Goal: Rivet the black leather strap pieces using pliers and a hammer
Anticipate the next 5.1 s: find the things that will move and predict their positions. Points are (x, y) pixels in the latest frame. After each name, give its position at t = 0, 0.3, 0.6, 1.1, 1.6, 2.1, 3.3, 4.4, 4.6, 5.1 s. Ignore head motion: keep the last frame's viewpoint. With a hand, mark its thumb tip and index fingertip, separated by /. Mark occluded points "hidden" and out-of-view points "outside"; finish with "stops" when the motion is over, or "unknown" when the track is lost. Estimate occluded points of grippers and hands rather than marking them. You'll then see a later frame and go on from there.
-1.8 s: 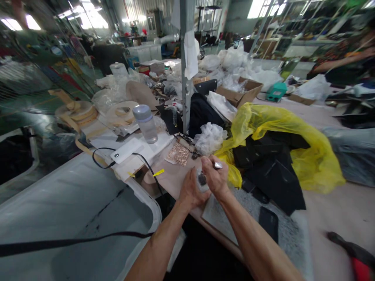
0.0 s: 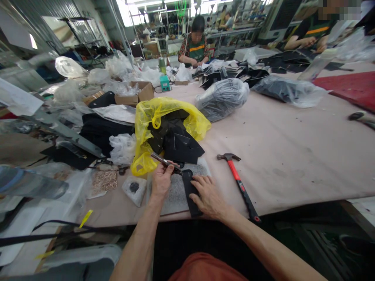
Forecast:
red and black claw hammer: (239, 182) (239, 182) (239, 182) (239, 182) (239, 182) (239, 182) (240, 184) (242, 154) (245, 165) (238, 180)
metal plier-like punch tool: (166, 162) (176, 163) (179, 166) (177, 168) (179, 168) (185, 168) (189, 166) stops
left hand: (174, 164)/(172, 163) (184, 167)/(184, 166) (186, 171)/(187, 168) (186, 171)/(187, 169) (187, 171)/(188, 169) (191, 172)/(192, 170) stops
right hand: (192, 194)/(190, 184) (189, 201)/(188, 184) (189, 202)/(189, 183) (191, 221)/(190, 188) (190, 221)/(190, 187) (190, 221)/(190, 187) (235, 181)/(234, 184) (239, 166)/(247, 173) (242, 169)/(246, 176) (234, 179)/(233, 180)

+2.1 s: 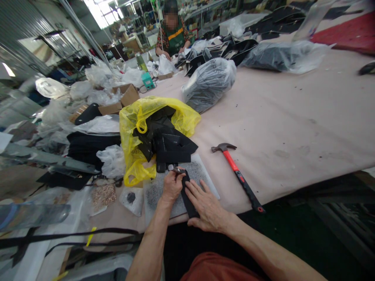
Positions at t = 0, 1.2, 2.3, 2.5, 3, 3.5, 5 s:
red and black claw hammer: (238, 173) (236, 177) (221, 152) (226, 164) (234, 172) stops
metal plier-like punch tool: (176, 170) (181, 167) (181, 167) (182, 167) (180, 167) (162, 162) (173, 177)
black leather strap piece: (189, 194) (188, 198) (188, 198) (188, 198) (188, 198) (187, 192) (183, 176)
left hand: (182, 173)/(184, 171) (184, 174)/(184, 172) (183, 174)/(184, 172) (183, 174)/(184, 172) (183, 173)/(184, 173) (170, 166)/(173, 165) (182, 181)/(184, 179)
right hand: (188, 225)/(184, 190) (230, 174)/(230, 178) (216, 169)/(227, 174) (217, 174)/(227, 178) (229, 172)/(229, 173) (191, 223)/(184, 193) (191, 189)/(188, 173)

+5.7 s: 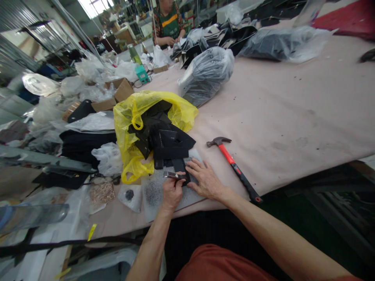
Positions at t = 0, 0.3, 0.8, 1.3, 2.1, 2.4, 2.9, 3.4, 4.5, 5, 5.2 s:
red and black claw hammer: (234, 165) (234, 165) (232, 171) (217, 183) (266, 162) (242, 165) (238, 172) stops
metal plier-like punch tool: (175, 176) (183, 175) (184, 173) (184, 177) (185, 175) (183, 175) (183, 174) (163, 171) (158, 173) stops
black leather strap piece: (180, 171) (179, 167) (179, 167) (179, 167) (179, 167) (179, 167) (179, 167) (181, 171) (197, 179) (230, 128) (234, 133)
left hand: (182, 179)/(184, 175) (184, 179)/(187, 176) (184, 180)/(186, 178) (185, 180)/(186, 177) (185, 180)/(187, 178) (184, 180)/(186, 177) (185, 179)/(186, 178) (171, 174)/(174, 172) (165, 175)/(169, 174) stops
right hand: (189, 184)/(185, 169) (203, 173)/(200, 161) (225, 174)/(227, 174) (227, 186)/(241, 191) (250, 185)/(253, 186) (237, 172)/(247, 183) (193, 183)/(188, 173) (192, 181)/(186, 174) (203, 184)/(205, 185) (220, 140)/(224, 135) (186, 157)/(186, 150)

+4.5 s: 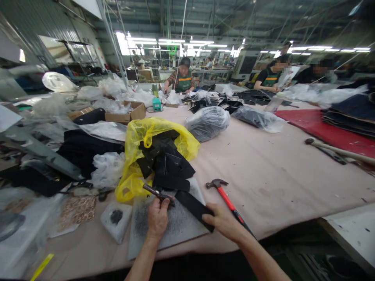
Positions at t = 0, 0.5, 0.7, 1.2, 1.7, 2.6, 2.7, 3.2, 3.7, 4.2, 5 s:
metal plier-like punch tool: (159, 194) (160, 193) (159, 193) (159, 192) (156, 194) (158, 194) (159, 192) (156, 195) (159, 194) (168, 194) (172, 192)
black leather strap piece: (195, 209) (228, 167) (230, 171) stops
black leather strap piece: hidden hidden hidden (186, 195) (186, 218) (188, 196) (188, 196) (185, 194) (184, 220) (182, 224) (182, 225)
left hand: (167, 198)/(169, 198) (168, 197)/(171, 197) (168, 197)/(170, 197) (168, 197)/(169, 196) (166, 197)/(169, 197) (167, 198)/(169, 199) (169, 199)/(170, 199) (164, 197)/(166, 198) (168, 198)/(170, 197) (175, 197)/(178, 194) (179, 197)/(181, 194)
right hand: (205, 214)/(206, 217) (221, 175)/(223, 171) (188, 184)/(189, 176) (202, 203)/(197, 205) (194, 245)/(186, 245) (201, 187)/(197, 180) (201, 185)/(198, 181) (192, 186)/(189, 180) (185, 209)/(183, 200) (185, 212)/(183, 204) (185, 213)/(183, 201)

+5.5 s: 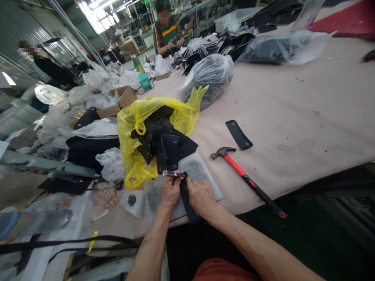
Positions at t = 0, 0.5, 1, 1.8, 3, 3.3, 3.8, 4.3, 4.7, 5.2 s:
red and black claw hammer: (245, 176) (245, 176) (243, 175) (213, 169) (240, 163) (246, 167) stops
metal plier-like punch tool: (174, 174) (178, 172) (178, 171) (181, 171) (179, 173) (177, 170) (163, 169) (172, 178) stops
black leather strap piece: (189, 200) (189, 200) (189, 200) (189, 200) (189, 200) (191, 202) (189, 189) (188, 172) stops
left hand: (180, 177)/(183, 173) (182, 175)/(185, 173) (182, 177)/(184, 174) (183, 176)/(183, 176) (182, 177)/(184, 176) (181, 175)/(183, 174) (173, 173)/(175, 171) (179, 182)/(182, 179) (180, 183)/(183, 179) (182, 183)/(185, 180)
right hand: (191, 189)/(187, 178) (190, 190)/(187, 181) (243, 180)/(247, 178) (211, 176)/(226, 181) (232, 168)/(233, 163) (191, 229)/(185, 195) (188, 212)/(184, 184) (191, 195)/(187, 174) (195, 197)/(183, 180) (201, 193)/(189, 169)

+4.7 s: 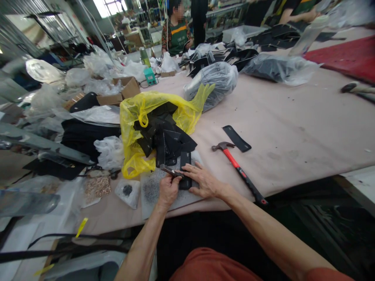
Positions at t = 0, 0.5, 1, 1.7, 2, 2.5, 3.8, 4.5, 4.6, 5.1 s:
red and black claw hammer: (240, 169) (240, 169) (240, 169) (240, 169) (240, 169) (238, 172) (269, 172) (236, 174) stops
metal plier-like punch tool: (172, 172) (172, 171) (178, 175) (186, 177) (185, 177) (187, 175) (191, 176) (185, 176) (183, 178) (170, 174)
left hand: (179, 176)/(181, 173) (181, 176)/(184, 174) (187, 180)/(189, 177) (189, 181)/(192, 178) (190, 182)/(192, 178) (190, 182)/(193, 179) (191, 182)/(192, 183) (189, 182)/(191, 176) (188, 182)/(190, 175) (181, 178)/(183, 175)
right hand: (192, 191)/(182, 174) (197, 187)/(188, 165) (197, 186)/(191, 161) (197, 186)/(191, 162) (198, 186)/(192, 162) (236, 177)/(237, 175) (271, 183)/(277, 187) (207, 181)/(203, 168) (197, 185)/(193, 172) (195, 188)/(191, 174)

